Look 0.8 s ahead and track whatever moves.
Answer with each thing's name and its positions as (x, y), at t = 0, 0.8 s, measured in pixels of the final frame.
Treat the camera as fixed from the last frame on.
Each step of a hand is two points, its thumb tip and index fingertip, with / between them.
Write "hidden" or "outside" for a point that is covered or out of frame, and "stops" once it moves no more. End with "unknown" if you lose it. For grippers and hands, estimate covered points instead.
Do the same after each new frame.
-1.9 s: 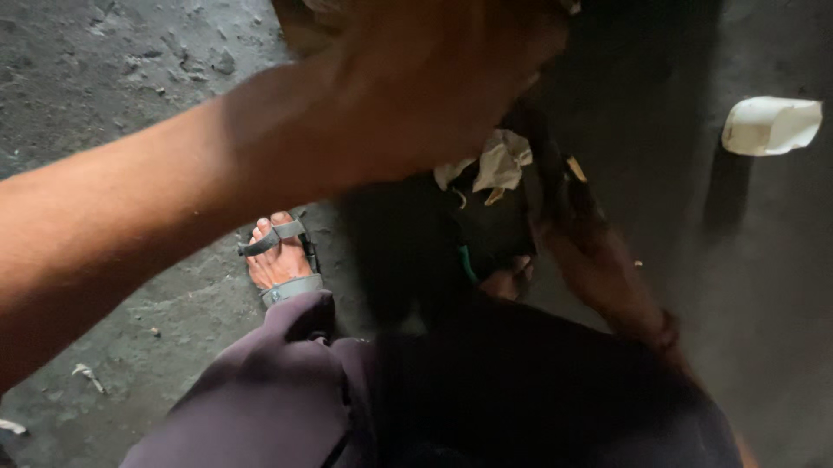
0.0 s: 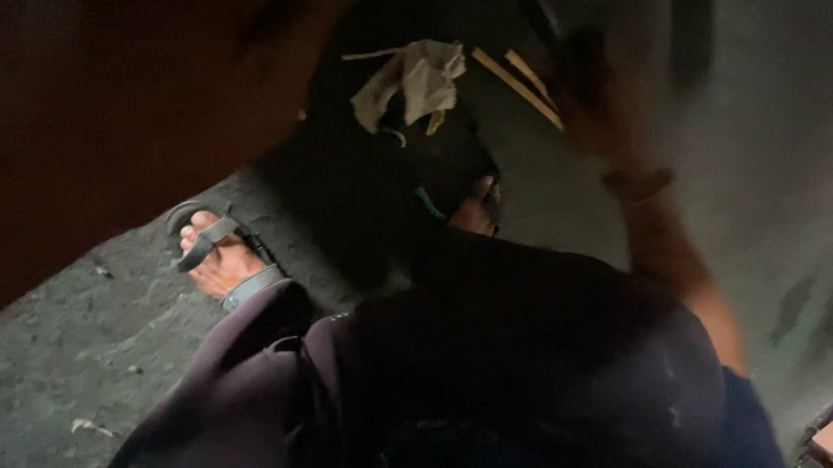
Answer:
right hand: (561, 94)/(567, 85) outside

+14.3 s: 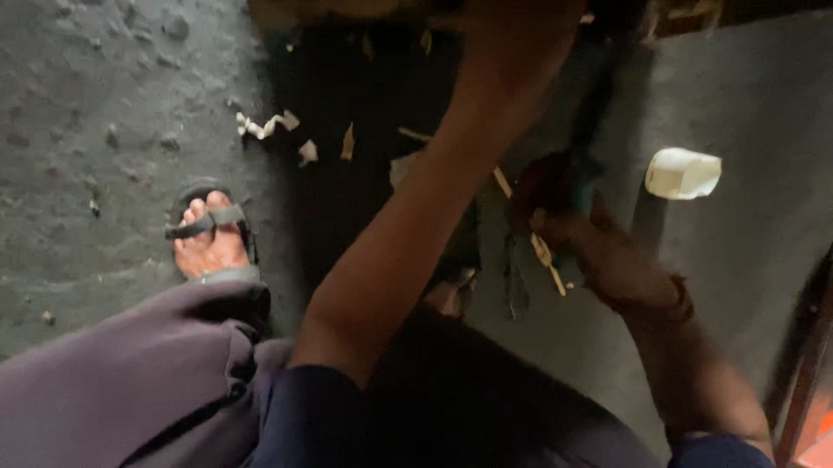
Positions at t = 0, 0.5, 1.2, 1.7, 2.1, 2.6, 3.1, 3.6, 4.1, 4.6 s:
green-handled metal snips: (586, 143) (629, 132) (632, 117) (655, 67) (648, 68) (649, 70) (632, 115) (479, 42) (647, 156) (682, 73)
left hand: outside outside outside outside outside/(577, 2) outside/(575, 4) outside/(574, 9) (480, 78)/(483, 88) (553, 2)/(546, 16) (557, 30)/(551, 42)
right hand: (544, 231)/(529, 213) (591, 207)/(601, 159) (625, 218)/(575, 140) (691, 135)/(633, 61) (704, 120)/(635, 41) (714, 109)/(640, 62) (666, 173)/(587, 150) (452, 258)/(409, 263) (582, 235)/(565, 208) (654, 123)/(746, 56)

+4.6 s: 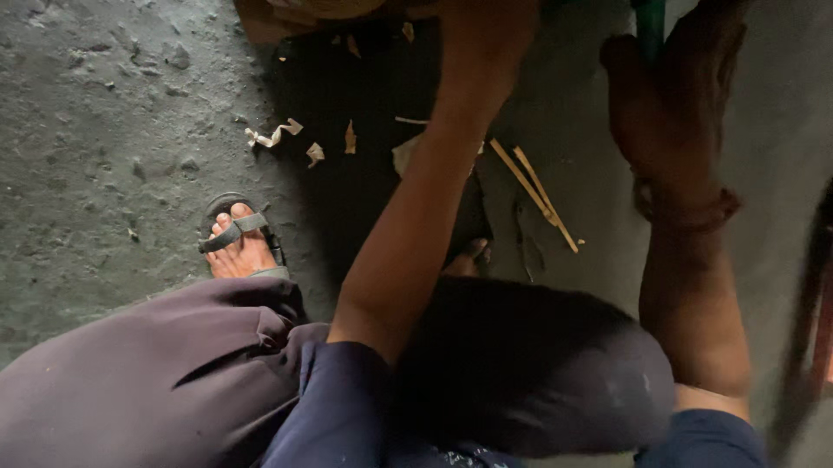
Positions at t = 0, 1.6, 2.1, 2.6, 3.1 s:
green-handled metal snips: (648, 16) (669, 50) (583, 101) (610, 14) outside
right hand: (630, 68)/outside (642, 86)/(630, 75) (556, 179)/(544, 135) (626, 102)/(559, 45) (617, 79)/(566, 26)

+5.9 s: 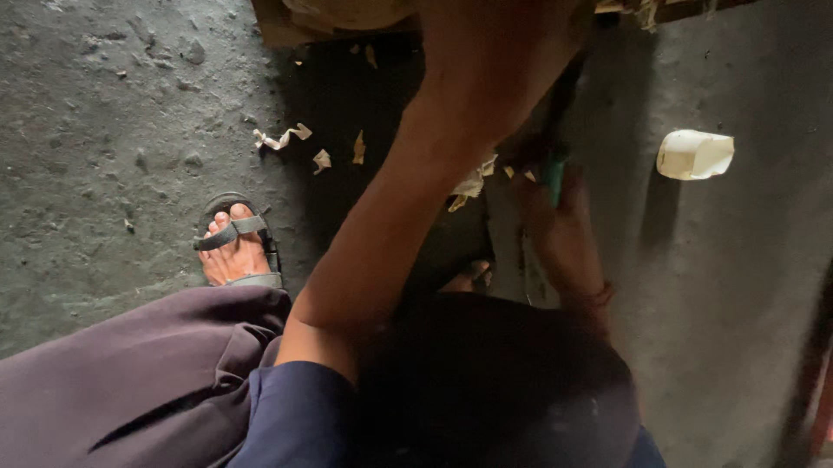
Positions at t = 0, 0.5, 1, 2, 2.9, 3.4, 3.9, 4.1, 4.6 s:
green-handled metal snips: (557, 137) (428, 243) (418, 256) (418, 256) hidden hidden hidden hidden hidden
long thin bamboo strip: (548, 225) (548, 225) (548, 225) (552, 225) outside outside outside hidden hidden
right hand: (525, 181)/(524, 167) (414, 253)/(421, 233) (493, 227)/(494, 230) (538, 209)/(547, 206) (726, 159)/(749, 151) outside outside outside outside

